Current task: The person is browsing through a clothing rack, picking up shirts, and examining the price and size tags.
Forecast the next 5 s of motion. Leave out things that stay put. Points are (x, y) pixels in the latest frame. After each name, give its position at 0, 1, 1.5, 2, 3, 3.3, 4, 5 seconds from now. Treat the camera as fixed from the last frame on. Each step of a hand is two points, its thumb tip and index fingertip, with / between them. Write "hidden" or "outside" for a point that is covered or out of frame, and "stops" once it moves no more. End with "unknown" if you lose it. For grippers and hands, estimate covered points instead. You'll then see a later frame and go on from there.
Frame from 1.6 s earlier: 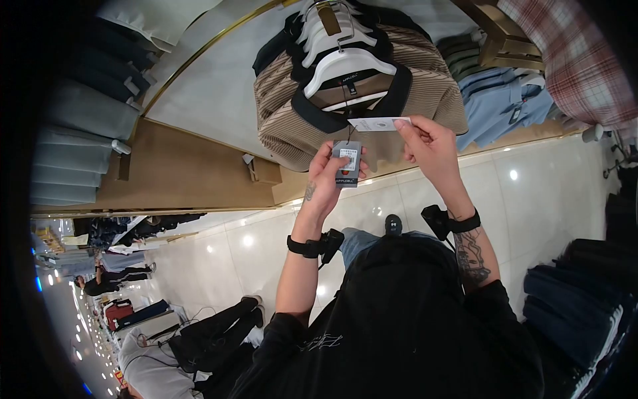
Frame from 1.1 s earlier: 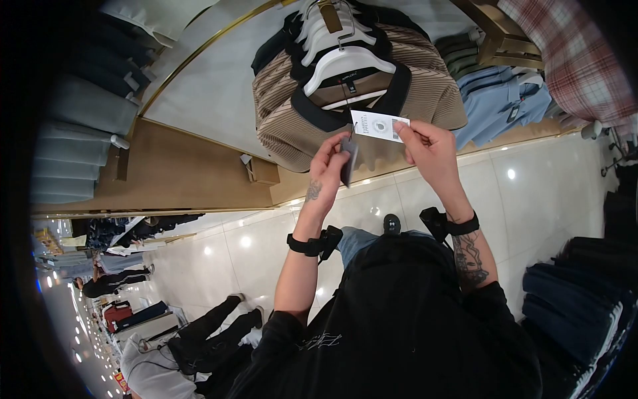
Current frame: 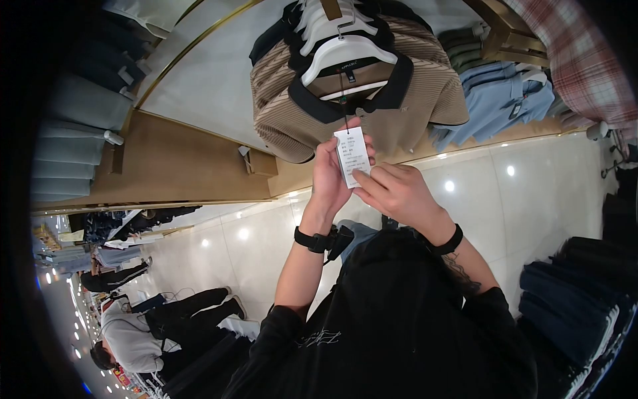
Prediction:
left hand: (335, 138)/(359, 120) (334, 139)/(363, 122) (335, 139)/(363, 122) (335, 140)/(363, 122) (334, 140)/(363, 123) (334, 141)/(363, 123) (334, 139)/(364, 121) (344, 139)/(354, 132)
right hand: (365, 192)/(364, 177) (370, 192)/(385, 181) (369, 191)/(378, 176) (369, 190)/(375, 177) (369, 190)/(373, 175) (369, 190)/(373, 175) (367, 191)/(375, 174) (366, 183)/(379, 174)

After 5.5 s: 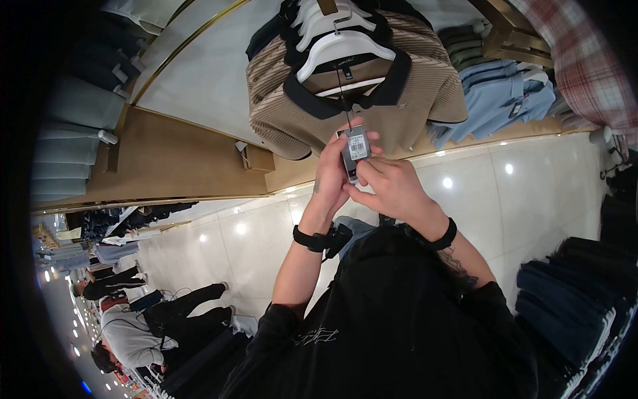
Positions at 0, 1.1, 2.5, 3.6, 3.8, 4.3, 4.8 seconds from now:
brown striped polo shirt: (354, 114) (354, 114) (354, 114) (361, 142) stops
gray and white hang tags: (356, 152) (351, 153) (353, 122) stops
left hand: (342, 134)/(360, 120) (330, 132)/(360, 119) (325, 144)/(327, 134) (338, 183)/(332, 178) (348, 193)/(344, 190) (321, 189)/(335, 183) (330, 196)/(343, 191)
right hand: (356, 181)/(373, 181) (366, 182)/(382, 176) (403, 139)/(409, 129) (404, 158)/(403, 150) (406, 168)/(405, 158) (415, 155)/(406, 157) (407, 188)/(403, 183)

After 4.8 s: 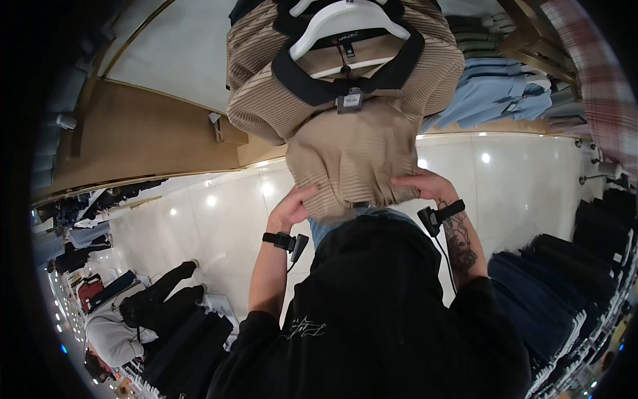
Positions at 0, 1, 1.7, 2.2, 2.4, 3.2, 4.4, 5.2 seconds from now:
brown striped polo shirt: (349, 125) (350, 124) (354, 121) (355, 122) (350, 123) (347, 123) (346, 118) (347, 90)
left hand: (310, 179)/(324, 174) (280, 178)/(280, 167) (266, 165)/(281, 162) (274, 169)/(286, 167) (281, 177)/(287, 171) (277, 185)/(283, 176) (304, 180)/(306, 176) (280, 57)/(269, 31)
right hand: (394, 176)/(388, 169) (446, 167)/(437, 155) (464, 156)/(454, 153) (462, 154)/(447, 156) (457, 156)/(445, 157) (442, 160)/(436, 158) (410, 162)/(405, 153) (401, 42)/(407, 21)

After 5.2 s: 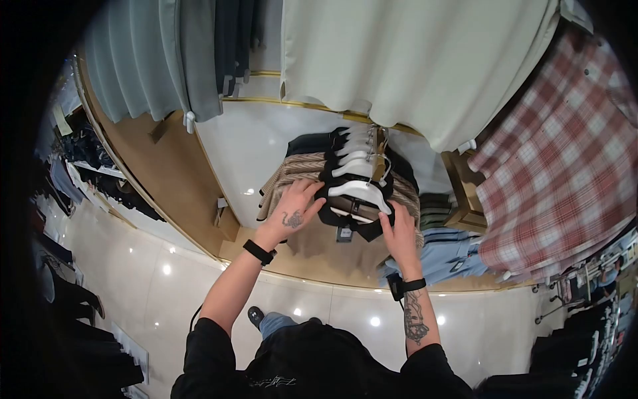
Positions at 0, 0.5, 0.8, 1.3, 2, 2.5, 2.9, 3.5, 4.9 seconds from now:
brown striped polo shirt: (344, 234) (342, 235) (330, 236) (319, 220) (319, 220) (319, 220) (332, 228) (340, 238) (340, 238)
left hand: (323, 202)/(323, 183) (324, 189)/(324, 176) (321, 187)/(320, 176) (307, 174)/(307, 174) (321, 159)/(323, 155) (326, 171)/(329, 163) (326, 180)/(328, 169) (297, 196)/(299, 186) (339, 334)/(341, 333)
right hand: (384, 215)/(391, 203) (386, 202)/(392, 191) (381, 202)/(388, 192) (395, 172)/(394, 164) (399, 146)/(399, 146) (386, 152)/(388, 145) (373, 177)/(376, 174) (361, 230)/(365, 222) (379, 366)/(381, 366)

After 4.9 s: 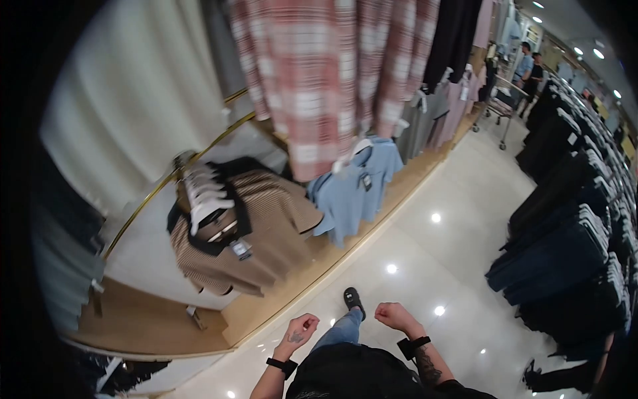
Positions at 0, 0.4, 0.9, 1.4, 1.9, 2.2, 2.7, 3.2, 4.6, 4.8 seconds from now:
pink polo shirt: (459, 105) (459, 105) (459, 105) (459, 105) (459, 105) (459, 105) (455, 105) (453, 123) stops
left hand: (317, 323)/(318, 321) (377, 249)/(378, 247) (461, 190)/(461, 190) (476, 149)/(476, 150) (462, 93)/(462, 92) (461, 80)/(460, 75) (458, 85)/(454, 81) (468, 106)/(458, 107) (478, 115)/(474, 116) (480, 118)/(475, 120)
right hand: (376, 317)/(378, 314) (430, 268)/(431, 267) (478, 256)/(478, 257) (503, 172)/(502, 173) (497, 129)/(497, 130) (492, 100)/(491, 100) (475, 78)/(473, 72) (477, 96)/(474, 96) (484, 100)/(479, 104) (486, 108)/(482, 111)

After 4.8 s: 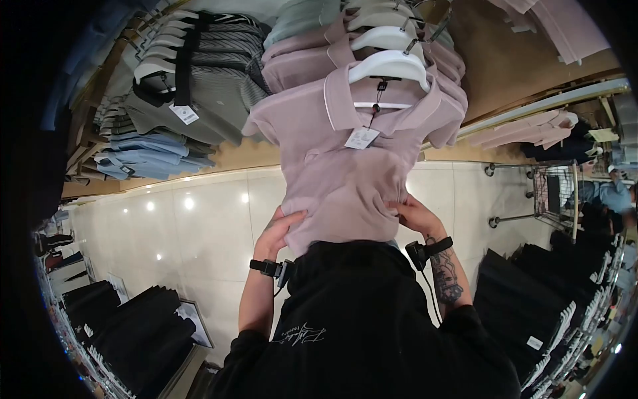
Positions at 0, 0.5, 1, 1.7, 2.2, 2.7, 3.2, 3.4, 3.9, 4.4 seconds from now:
pink polo shirt: (351, 150) (343, 145) (343, 139) (343, 134) (342, 137) (342, 137) (344, 137) stops
left hand: (304, 211)/(306, 198) (271, 190)/(282, 186) (269, 199)/(276, 196) (255, 193)/(273, 196) (265, 200)/(269, 194) (266, 199)/(267, 195) (264, 201)/(266, 197) (263, 203)/(265, 196) (263, 200)/(264, 192) (274, 216)/(272, 193)
right hand: (388, 200)/(382, 194) (404, 191)/(397, 184) (412, 170)/(399, 171) (413, 172)/(404, 173) (412, 174)/(411, 177) (412, 176)/(410, 178) (411, 175)/(408, 177) (411, 175)/(409, 179) stops

